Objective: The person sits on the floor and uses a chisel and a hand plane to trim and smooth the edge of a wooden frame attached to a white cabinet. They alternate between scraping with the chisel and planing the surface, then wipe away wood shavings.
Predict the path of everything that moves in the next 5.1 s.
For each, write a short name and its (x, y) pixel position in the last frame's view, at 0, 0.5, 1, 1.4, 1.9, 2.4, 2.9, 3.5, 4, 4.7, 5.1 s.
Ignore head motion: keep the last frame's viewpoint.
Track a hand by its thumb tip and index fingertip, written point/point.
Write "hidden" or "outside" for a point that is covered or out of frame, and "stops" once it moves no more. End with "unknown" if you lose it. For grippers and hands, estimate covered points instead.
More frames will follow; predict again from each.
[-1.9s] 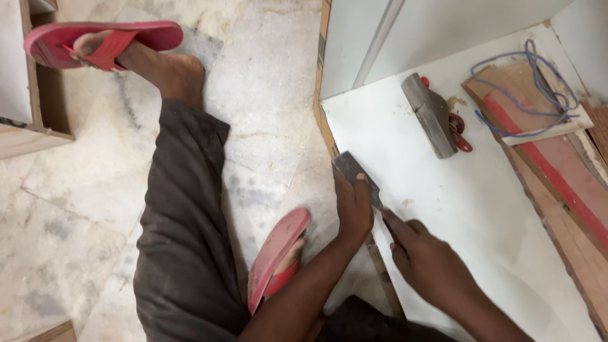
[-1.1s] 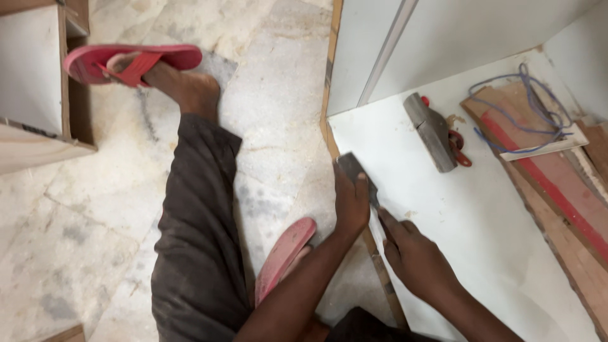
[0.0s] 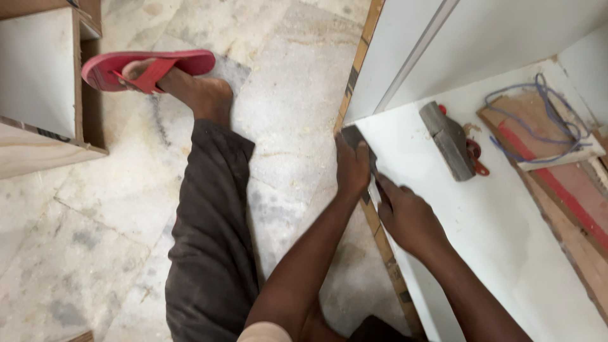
wide steel chisel with wooden handle: (372, 169) (373, 167) (372, 166) (372, 164) (370, 165) (347, 190) (301, 173) (310, 136) (312, 137) (341, 206) (195, 321)
left hand: (364, 140)/(338, 129) (364, 140)/(338, 130) (365, 139)/(337, 123) (364, 137)/(337, 122) (366, 133)/(339, 117) (359, 175)/(360, 173) (289, 202)/(290, 162) (288, 162)/(301, 130) (285, 161)/(298, 139) (310, 265)/(299, 180) (221, 313)/(241, 290)
right hand: (382, 202)/(380, 171) (381, 203)/(382, 172) (379, 204)/(380, 172) (379, 203)/(380, 171) (374, 199)/(378, 166) (342, 208)/(338, 200) (307, 170)/(294, 168) (319, 126)/(311, 127) (322, 128)/(312, 130) (327, 198)/(322, 187) outside/(149, 302)

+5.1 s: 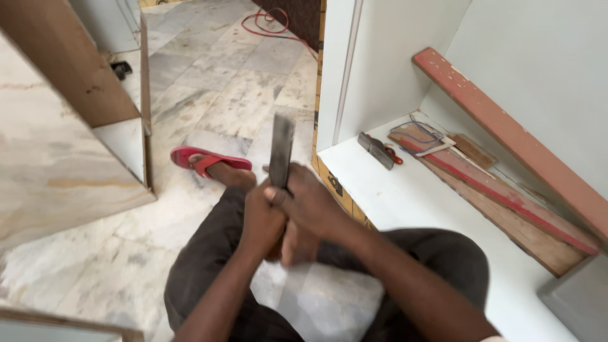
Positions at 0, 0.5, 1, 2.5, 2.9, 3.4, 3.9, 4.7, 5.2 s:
wide steel chisel with wooden handle: (278, 185) (311, 112) (310, 111) (308, 93) (301, 166) (313, 179) (301, 168) (297, 165) (294, 163)
left hand: (284, 194)/(288, 191) (322, 115)/(316, 108) (315, 106)/(309, 86) (319, 81)/(319, 78) (318, 152)/(315, 141) (300, 196)/(302, 184) (293, 185)/(296, 170) (280, 172)/(290, 165) (274, 174)/(288, 167)
right hand: (267, 192)/(266, 171) (318, 123)/(314, 103) (334, 94)/(318, 77) (317, 56)/(321, 49) (324, 124)/(335, 121) (316, 160)/(324, 172) (309, 155)/(316, 160) (308, 155)/(315, 161) (306, 151)/(315, 156)

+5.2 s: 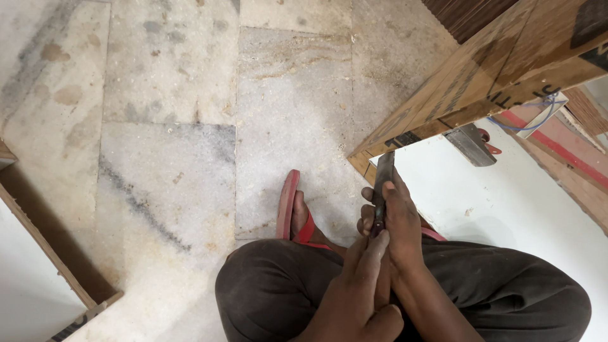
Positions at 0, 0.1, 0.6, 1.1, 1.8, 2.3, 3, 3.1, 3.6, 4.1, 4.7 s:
wide steel chisel with wooden handle: (379, 219) (379, 217) (376, 218) (379, 216) (384, 228) (379, 241) (375, 221) stops
left hand: (389, 305)/(373, 233) (390, 309)/(374, 234) (384, 305)/(375, 234) (388, 294)/(376, 229) (402, 318)/(382, 250) (384, 325)/(369, 254) (383, 289)/(362, 228) (383, 288)/(359, 226) (382, 284)/(362, 222) (380, 286)/(357, 227) (381, 278)/(358, 221)
right hand: (391, 184)/(386, 166) (390, 187)/(387, 166) (388, 185)/(383, 169) (389, 184)/(383, 168) (394, 188)/(385, 173) (393, 210)/(386, 186) (385, 186)/(380, 171) stops

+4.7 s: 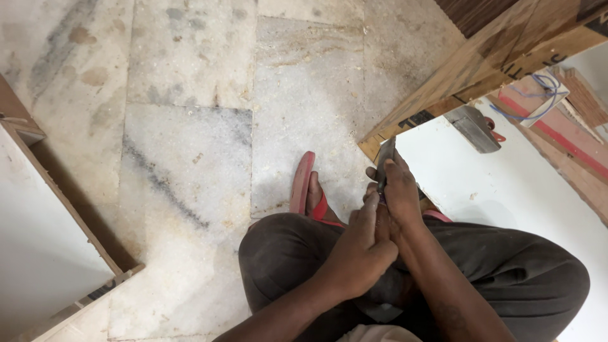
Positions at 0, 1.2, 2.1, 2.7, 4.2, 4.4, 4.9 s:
left hand: (391, 243)/(368, 194) (404, 237)/(371, 189) (397, 237)/(368, 195) (393, 229)/(363, 197) (398, 236)/(366, 195) (398, 226)/(367, 195) (394, 242)/(366, 199)

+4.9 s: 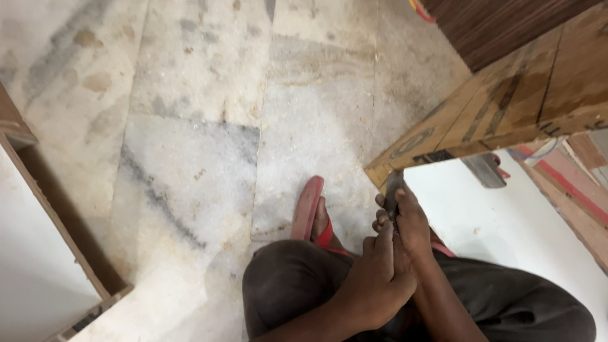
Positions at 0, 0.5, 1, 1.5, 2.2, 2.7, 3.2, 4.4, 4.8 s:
left hand: (409, 273)/(378, 225) (411, 273)/(381, 227) (416, 287)/(385, 230) (416, 287)/(386, 228) (428, 273)/(391, 219) (428, 273)/(389, 220) (421, 270)/(384, 223) (422, 267)/(386, 223) (421, 266)/(385, 217)

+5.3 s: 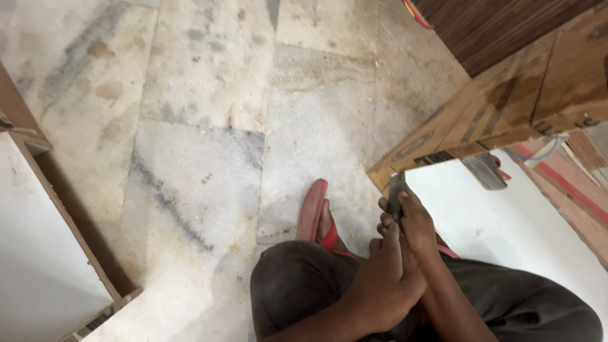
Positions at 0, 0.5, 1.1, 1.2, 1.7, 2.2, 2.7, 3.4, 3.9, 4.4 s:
wide steel chisel with wooden handle: (395, 218) (394, 217) (393, 204) (392, 204) (392, 205) (393, 206) (392, 216) (399, 218) (402, 215) (401, 211)
left hand: (423, 255)/(385, 220) (419, 260)/(383, 215) (416, 257)/(388, 213) (414, 253)/(383, 211) (418, 253)/(384, 214) (422, 255)/(387, 211) (405, 272)/(382, 216) (431, 272)/(394, 227) (437, 269)/(399, 231) (433, 272)/(397, 229)

